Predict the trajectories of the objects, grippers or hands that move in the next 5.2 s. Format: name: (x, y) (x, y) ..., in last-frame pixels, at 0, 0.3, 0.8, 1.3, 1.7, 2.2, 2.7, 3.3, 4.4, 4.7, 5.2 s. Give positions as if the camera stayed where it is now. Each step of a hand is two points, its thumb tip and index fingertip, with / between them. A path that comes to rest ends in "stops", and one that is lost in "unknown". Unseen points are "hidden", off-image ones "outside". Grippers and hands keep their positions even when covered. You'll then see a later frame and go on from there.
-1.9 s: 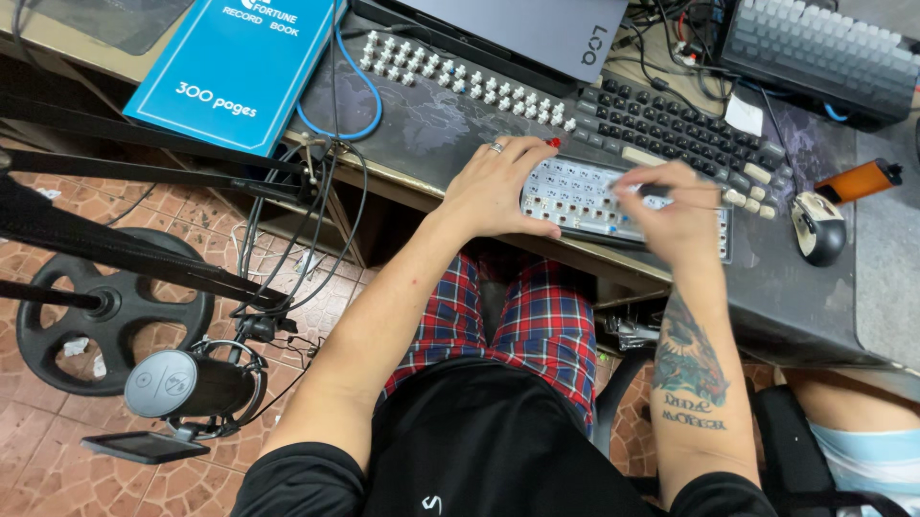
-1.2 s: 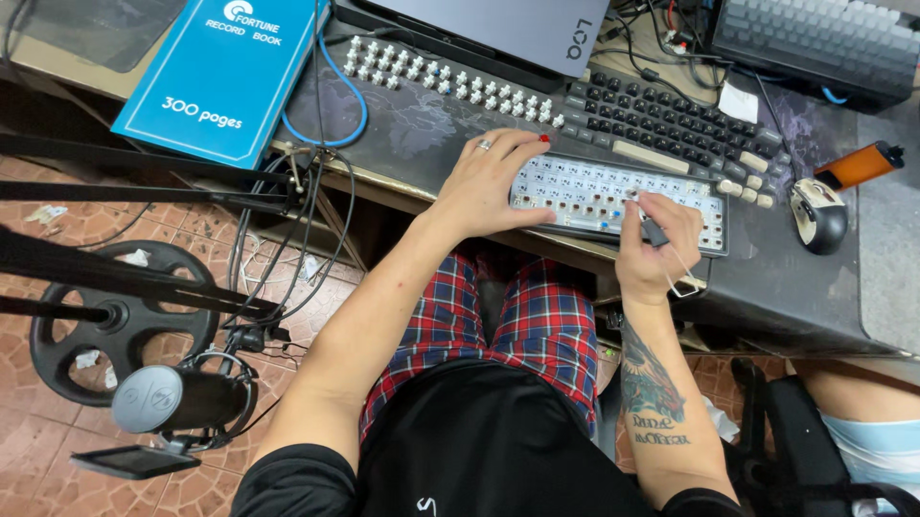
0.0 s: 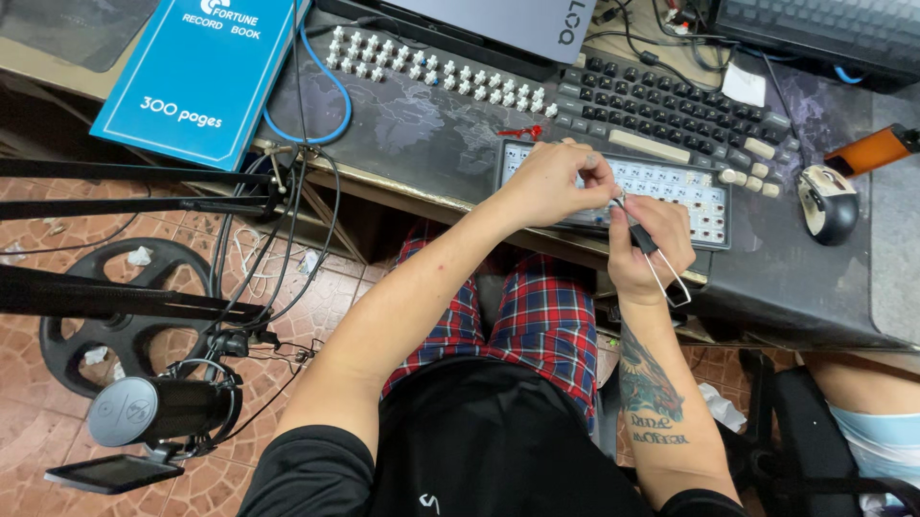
black-handled switch and keycap puller: (641, 237) (630, 241) (620, 238) (527, 240) (522, 237) (525, 234) (529, 231) (530, 230) (660, 203) (653, 195) (655, 196)
small white keyboard switch: (617, 200) (613, 198) (542, 119) hidden hidden hidden hidden hidden hidden hidden hidden
left hand: (615, 195)/(603, 189) (611, 195)/(603, 188) (540, 130)/(531, 121) (397, 78)/(385, 77) (396, 82)/(384, 77) (402, 81)/(387, 75) (410, 90)/(386, 67) (396, 83)/(393, 70) (581, 214)/(594, 188) (633, 484)/(675, 442) (584, 248)/(586, 172)
right hand: (615, 204)/(628, 203) (612, 209)/(619, 207) (604, 209)/(610, 205) (508, 215)/(506, 205) (505, 212)/(503, 202) (506, 211)/(502, 201) (508, 209)/(507, 201) (508, 206)/(507, 199) (632, 199)/(636, 193) (623, 193)/(626, 187) (624, 195)/(628, 190)

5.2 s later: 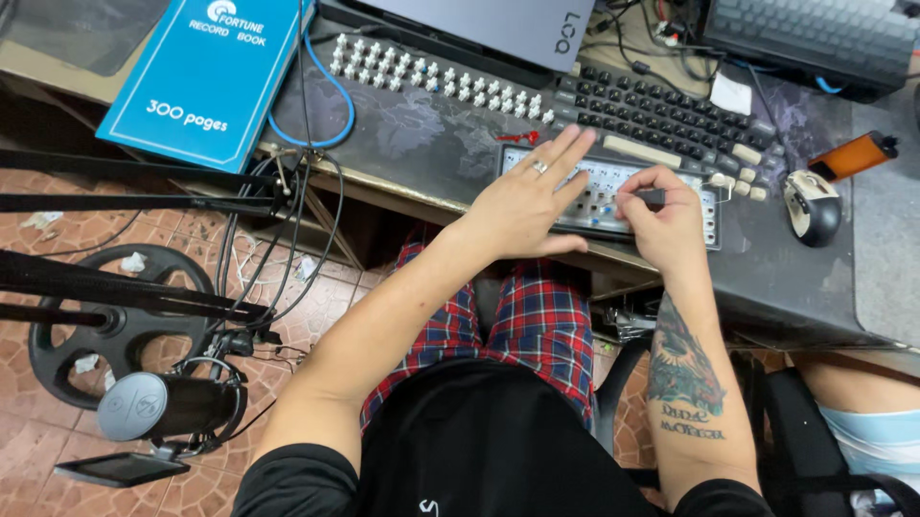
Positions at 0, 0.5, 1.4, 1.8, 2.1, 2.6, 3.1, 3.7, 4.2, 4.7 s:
black-handled switch and keycap puller: (650, 195) (646, 193) (625, 206) (626, 194) (624, 179) (619, 180) stops
left hand: (582, 244)/(585, 170) (567, 244)/(566, 176) (563, 236)/(557, 168) stops
right hand: (621, 194)/(624, 190) (619, 195)/(619, 187) (597, 205)/(605, 196) (594, 201)/(599, 189) stops

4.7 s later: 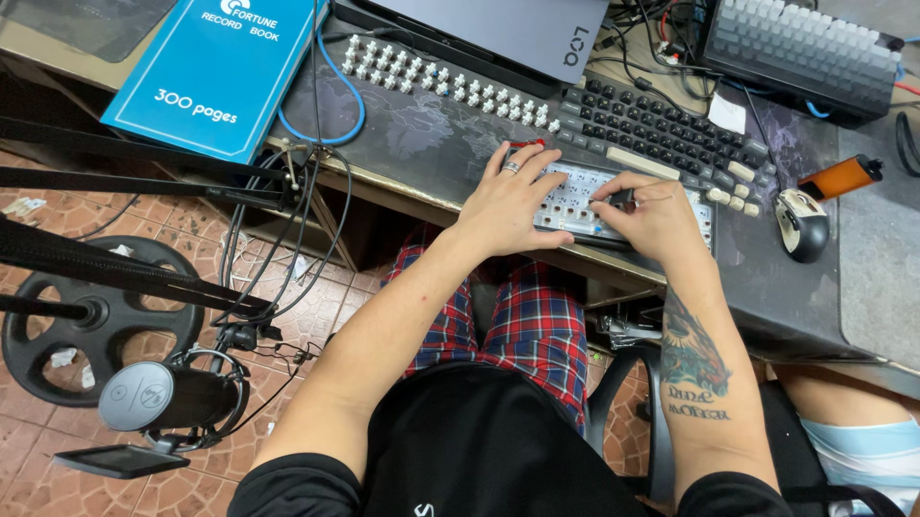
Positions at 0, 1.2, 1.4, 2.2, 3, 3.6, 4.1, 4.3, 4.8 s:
black-handled switch and keycap puller: (621, 198) (618, 202) (618, 200) (621, 205) (708, 193) (710, 219) (697, 215) (675, 211) (655, 216)
small white keyboard switch: hidden hidden hidden hidden (641, 179) (646, 212) (628, 219) stops
left hand: (564, 244)/(560, 179) (563, 243)/(559, 178) (563, 244)/(559, 179) (563, 242)/(559, 178) (565, 243)/(560, 179) (632, 241)/(631, 191) (622, 241)/(625, 202) (624, 239)/(625, 210) (621, 242)/(631, 212)
right hand: (596, 209)/(600, 201) (593, 209)/(603, 205) (593, 210)/(597, 200) (596, 212)/(598, 201) (655, 193)/(672, 183) (670, 217)/(683, 209) (658, 216)/(667, 213) (656, 212)/(655, 213) (649, 221)/(637, 210)

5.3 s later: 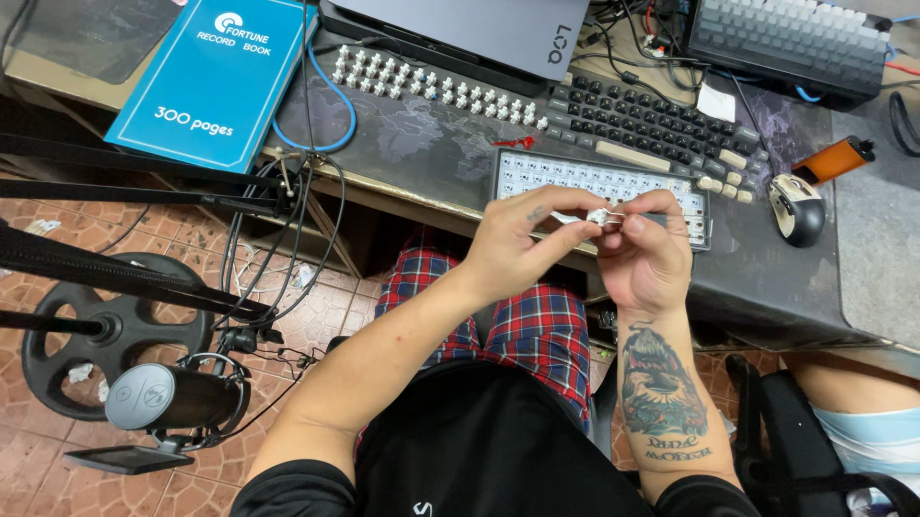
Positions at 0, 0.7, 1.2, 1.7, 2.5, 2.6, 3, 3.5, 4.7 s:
black-handled switch and keycap puller: (653, 220) (684, 228) (658, 261) (668, 265) (664, 274) (666, 274) (666, 274) (667, 275) (571, 217)
small white keyboard switch: (598, 217) (571, 209) (584, 230) (584, 234) (581, 245) (581, 245) (582, 248) (584, 248) (438, 123)
left hand: (590, 228)/(599, 203) (565, 220)/(575, 192) (574, 242)/(583, 218) (572, 245)/(582, 223) (572, 254)/(582, 233) (571, 255)/(582, 233) (573, 257)/(584, 235) (574, 257)/(585, 235) (433, 127)/(437, 109)
right hand: (635, 220)/(639, 211) (641, 228)/(657, 211) (605, 242)/(624, 232) (607, 249)/(626, 238) (603, 257)/(621, 246) (603, 257)/(621, 246) (601, 258)/(620, 248) (605, 259)/(624, 248) (526, 214)/(532, 207)

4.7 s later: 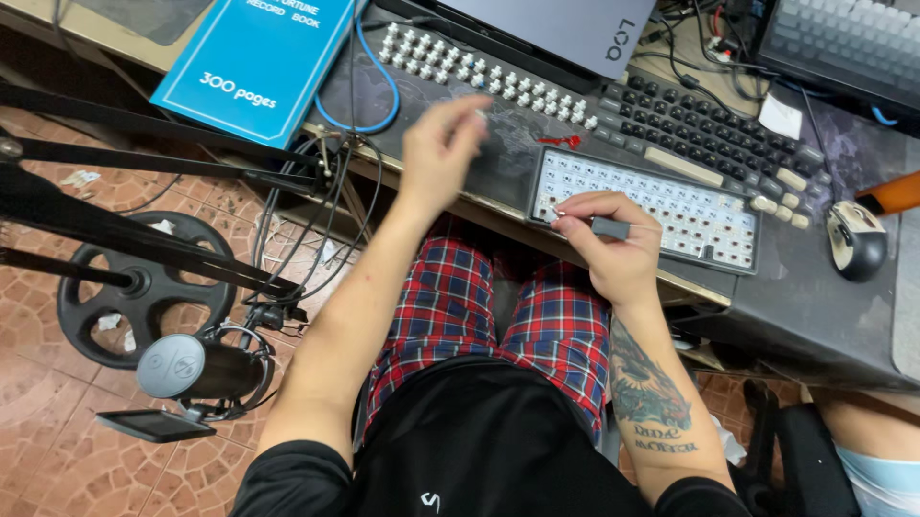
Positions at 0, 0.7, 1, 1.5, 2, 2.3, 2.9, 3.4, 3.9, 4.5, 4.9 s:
black-handled switch and keycap puller: (609, 228) (610, 234) (612, 235) (612, 237) (695, 227) (725, 218) (668, 216) (672, 192) (671, 193) (674, 190) (667, 195)
left hand: (475, 121)/(481, 103) (454, 95)/(465, 82) (454, 93)/(461, 71) (452, 88)/(456, 74) (470, 93)/(471, 65) (576, 223)/(577, 151) (575, 235)/(574, 152) (576, 237)/(575, 156) (576, 237)/(574, 156) (575, 234)/(573, 156) (574, 234)/(567, 146)
right hand: (563, 221)/(570, 213) (567, 230)/(572, 222) (569, 230)/(574, 221) (571, 231)/(574, 223) (655, 220)/(662, 212) (682, 212)/(692, 201) (642, 211)/(649, 203) (638, 209)/(646, 197) stops

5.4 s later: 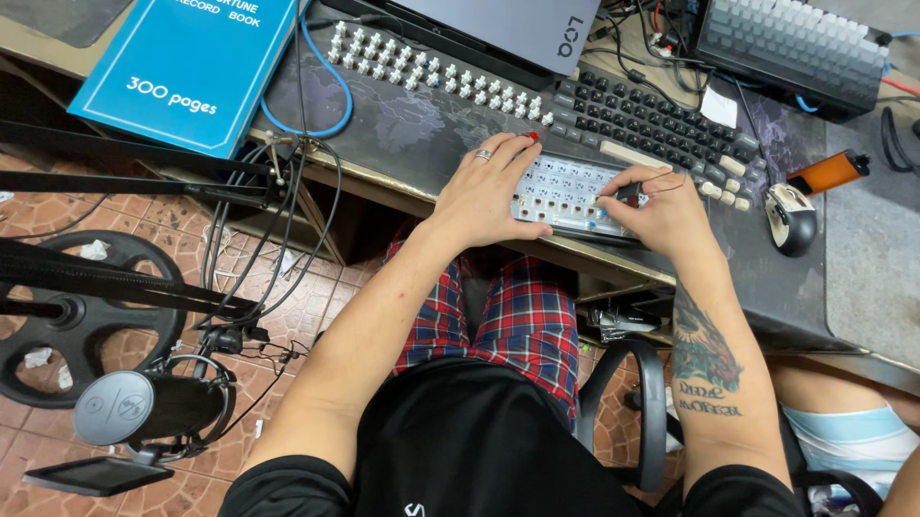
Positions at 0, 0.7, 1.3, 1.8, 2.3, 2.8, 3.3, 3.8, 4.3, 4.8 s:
black-handled switch and keycap puller: (628, 191) (628, 196) (627, 191) (627, 195) (627, 191) (625, 197) (624, 190) (624, 196) (622, 185) (682, 200)
right hand: (604, 204)/(608, 196) (602, 207)/(607, 196) (601, 204)/(606, 193) (600, 205)/(606, 195) (602, 205)/(607, 195) (600, 206)/(606, 196) (599, 204)/(605, 195) (598, 204)/(604, 196) (598, 204)/(604, 194) (639, 195)/(652, 186)

